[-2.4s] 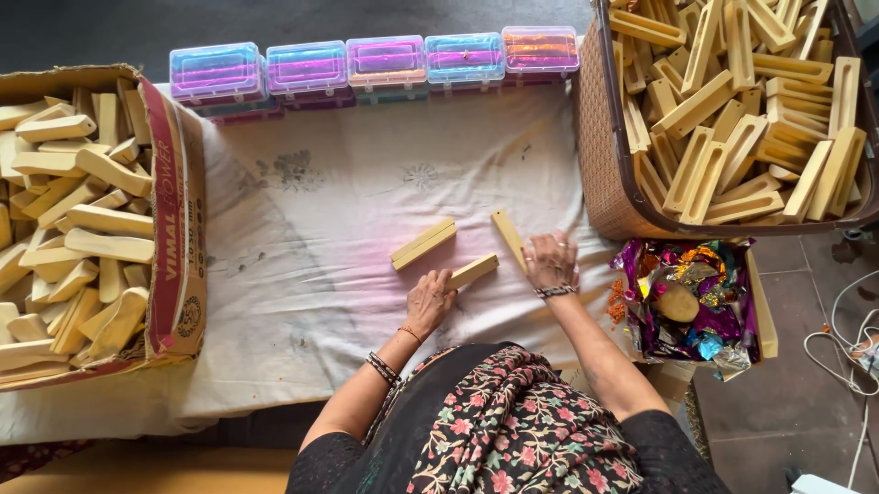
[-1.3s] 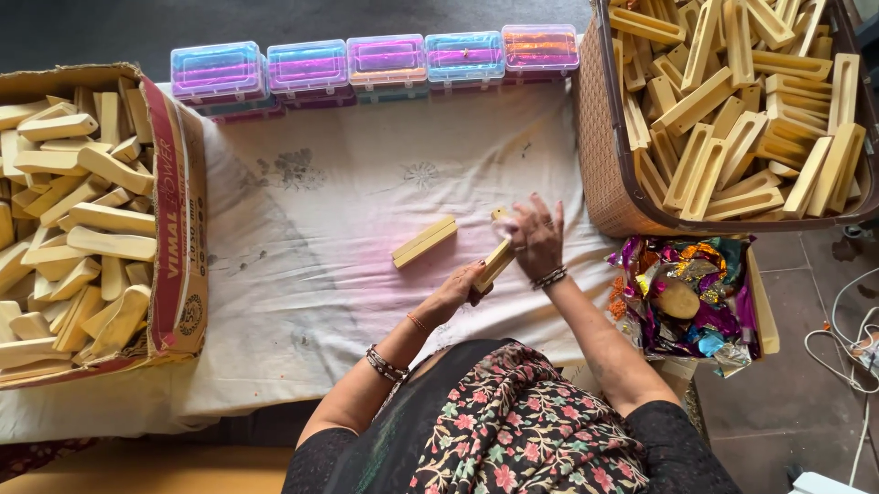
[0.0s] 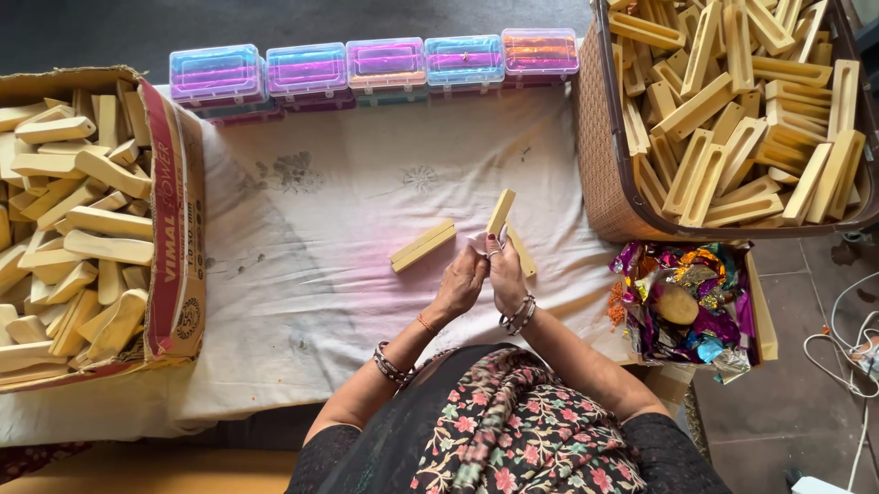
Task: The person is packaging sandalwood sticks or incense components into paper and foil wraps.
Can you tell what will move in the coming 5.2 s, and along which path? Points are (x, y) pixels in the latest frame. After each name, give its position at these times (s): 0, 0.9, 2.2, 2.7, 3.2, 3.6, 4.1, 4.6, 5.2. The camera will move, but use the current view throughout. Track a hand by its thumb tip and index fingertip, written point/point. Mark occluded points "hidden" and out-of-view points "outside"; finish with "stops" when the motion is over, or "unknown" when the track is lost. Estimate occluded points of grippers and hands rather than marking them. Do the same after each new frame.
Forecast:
slotted wooden stick: (496, 224) (486, 253) (494, 258) (496, 264) (495, 257) (512, 242) (498, 264) (466, 254) (476, 251)
wooden stick with hole: (522, 252) (522, 252) (522, 252) (522, 252) (522, 252) (522, 252) (522, 252) (513, 237) (510, 272)
small pale pink cloth: (483, 247) hidden hidden (501, 236) (519, 216) (532, 202) (511, 229) (519, 257) (526, 253)
left hand: (486, 258)/(483, 244) (480, 257)/(492, 247) (476, 257)/(489, 253) (488, 260)/(490, 284) (484, 253)/(495, 268) (489, 262)/(502, 268) (480, 265)/(484, 286) (466, 276)/(450, 257) (481, 277)/(478, 266)
right hand: (493, 233)/(490, 224) (499, 220)/(495, 226) (547, 211)/(534, 210) (506, 227)/(510, 237) (516, 226)/(509, 220) (537, 205)/(530, 206) (517, 231)/(511, 228) (520, 267)/(528, 242) (528, 264)/(517, 264)

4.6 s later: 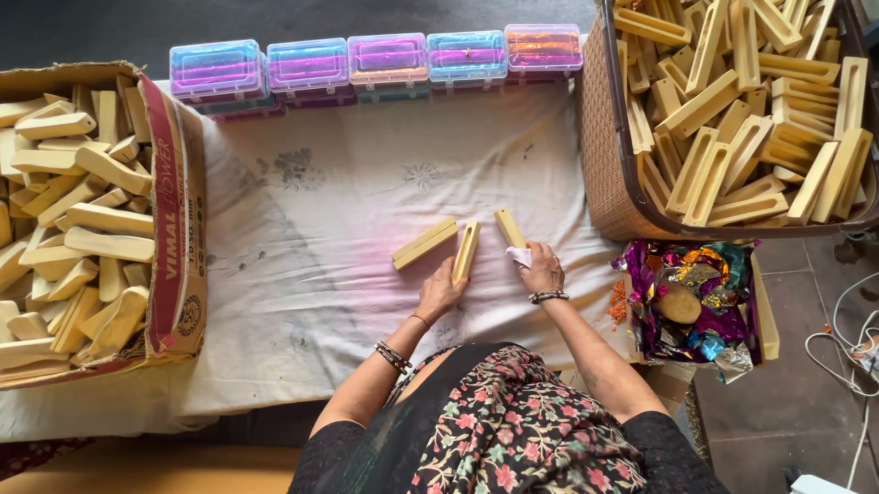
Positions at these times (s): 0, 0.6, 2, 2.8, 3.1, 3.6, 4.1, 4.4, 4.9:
wooden stick with hole: (512, 236) (508, 272) (514, 238) (485, 252) (479, 256) (505, 238) (479, 280) (487, 272) (502, 285)
small pale pink cloth: (519, 255) (526, 252) (547, 212) (496, 247) (489, 254) (529, 235) (496, 267) (529, 246) (531, 260)
left hand: (466, 274)/(450, 255) (481, 275)/(478, 264) (493, 268)/(491, 245) (482, 255)/(493, 256) (477, 256)/(490, 251) (486, 257)/(484, 239) (476, 279)/(480, 254) (468, 277)/(458, 268) (485, 289)/(482, 282)
right hand: (521, 265)/(529, 240) (529, 263)/(517, 263) (550, 201)/(542, 201) (494, 238)/(488, 234) (495, 235)/(488, 229) (523, 223)/(507, 226) (490, 285)/(493, 284) (513, 253)/(524, 247) (520, 254)/(534, 252)

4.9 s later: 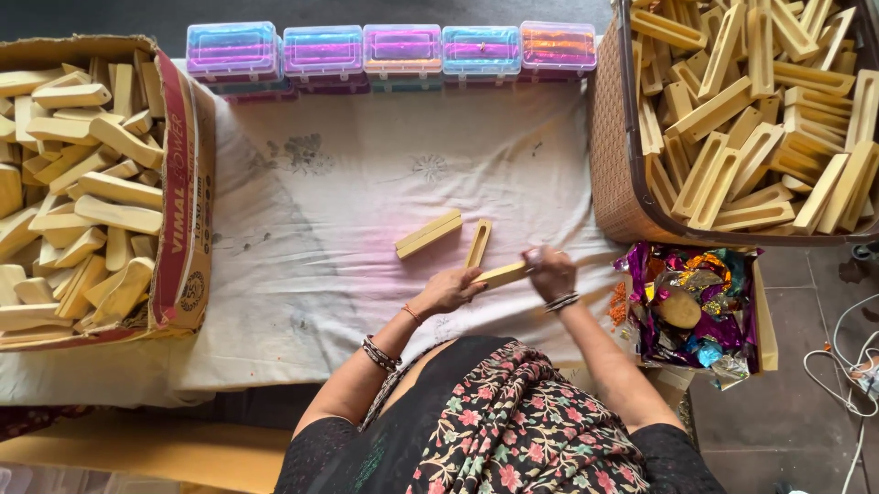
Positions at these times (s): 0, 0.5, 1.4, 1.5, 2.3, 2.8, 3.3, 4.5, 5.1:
slotted wooden stick: (478, 246) (478, 246) (499, 237) (475, 245) (469, 256) (476, 251) (517, 215) (525, 232) (525, 232)
wooden stick with hole: (503, 274) (489, 271) (470, 257) (468, 259) (471, 269) (477, 261) (512, 221) (522, 238) (522, 238)
paired wooden sticks: (429, 233) (429, 233) (429, 233) (429, 233) (429, 233) (429, 233) (432, 228) (448, 252) (448, 252)
small pale pink cloth: (533, 257) (559, 270) stops
left hand: (486, 285)/(483, 278) (482, 276)/(476, 270) (443, 264)/(453, 237) (444, 258)/(450, 225) (461, 278)/(457, 255) (468, 268)/(462, 245) (427, 250)/(419, 223) (423, 275)/(404, 243) (425, 281)/(409, 250)
right hand: (522, 253)/(536, 251) (503, 281)/(505, 257) (518, 254)/(520, 241) (503, 255)/(501, 243) (488, 275)/(483, 250) (499, 262)/(491, 244) (530, 240)/(539, 219) (603, 224)/(596, 192) (673, 279)/(662, 248)

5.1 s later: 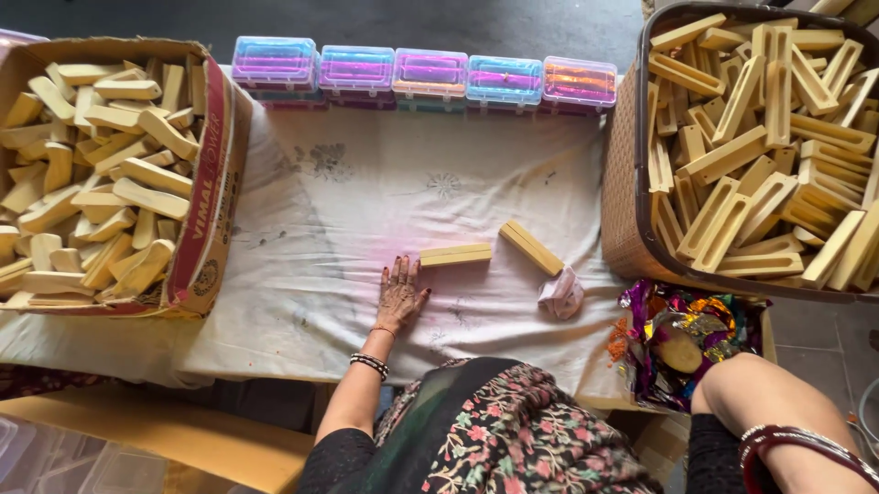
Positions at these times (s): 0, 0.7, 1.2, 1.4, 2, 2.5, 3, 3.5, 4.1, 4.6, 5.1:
round tan disc: (677, 350) (677, 350) (677, 350) (677, 350) (677, 350) (677, 350) (649, 353) (634, 348) (626, 347) (625, 350) (619, 349)
left hand: (427, 289)/(415, 256) (423, 288)/(408, 257) (416, 288)/(399, 260) (421, 296)/(396, 266) (388, 347)/(383, 318) (424, 335)/(427, 317) (466, 328)/(467, 308) (605, 342)/(617, 329) (622, 323)/(625, 316) (621, 314)/(637, 310) (664, 309)/(660, 298)
right hand: (642, 298)/(635, 267) (666, 351)/(651, 322) (546, 305)/(535, 291) (507, 328)/(506, 316) (485, 338)/(486, 324) (593, 337)/(593, 332) (648, 367)/(667, 349) (630, 369)/(646, 337) (622, 363)/(645, 340) (621, 371)/(637, 345) (617, 369)/(637, 344)

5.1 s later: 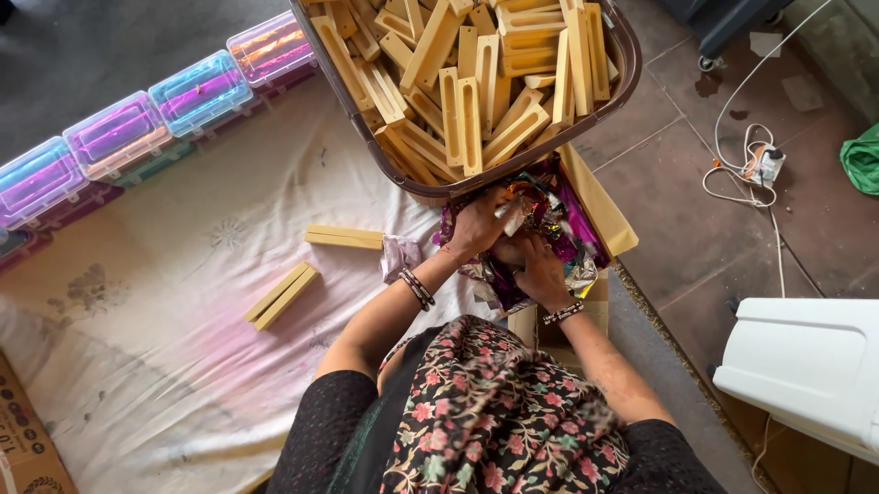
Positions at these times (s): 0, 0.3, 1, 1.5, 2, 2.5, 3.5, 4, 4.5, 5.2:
left hand: (511, 200)/(504, 192) (506, 225)/(511, 212) (501, 212)/(516, 196) (508, 216)/(523, 203) (509, 209)/(518, 193) (496, 231)/(503, 225) (500, 216)/(498, 207) (489, 236)/(499, 223) (486, 208)/(485, 201) (496, 231)/(504, 226)

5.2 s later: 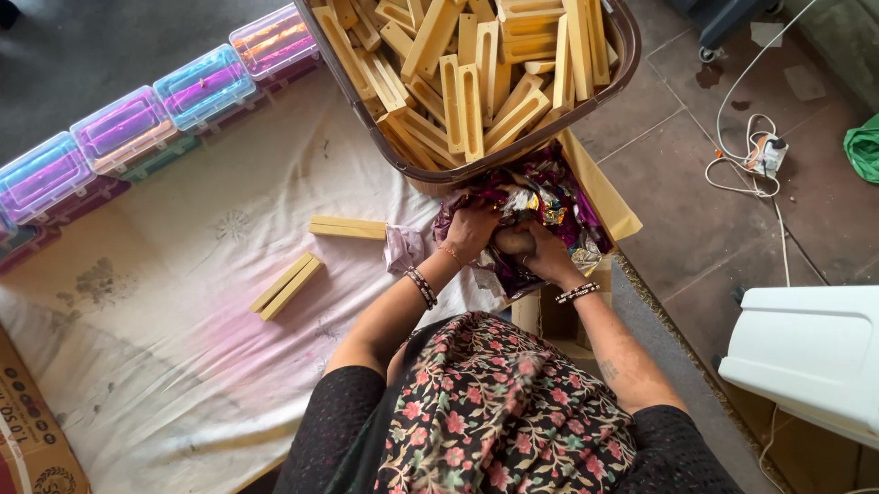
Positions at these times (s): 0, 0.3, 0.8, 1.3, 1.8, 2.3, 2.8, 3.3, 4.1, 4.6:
orange and silver foil wrap: hidden hidden (506, 216) (503, 213) (471, 234) (448, 256) (371, 278) (322, 329) (233, 395) (235, 367)
left hand: (494, 223)/(502, 217) (491, 226)/(491, 221) (490, 220)/(491, 213) (484, 213)/(482, 201) (456, 206)/(459, 204) (409, 243)/(412, 237) (343, 262)/(343, 258) (311, 305)/(309, 298) (266, 368)/(263, 363) (279, 360)/(279, 356)
right hand: (519, 258)/(519, 227) (517, 250)/(518, 220) (527, 213)/(522, 189) (521, 213)/(516, 199) (513, 220)/(515, 203) (500, 239)/(503, 219) (485, 242)/(483, 233) (481, 262)/(480, 259) (496, 261)/(504, 263) outside

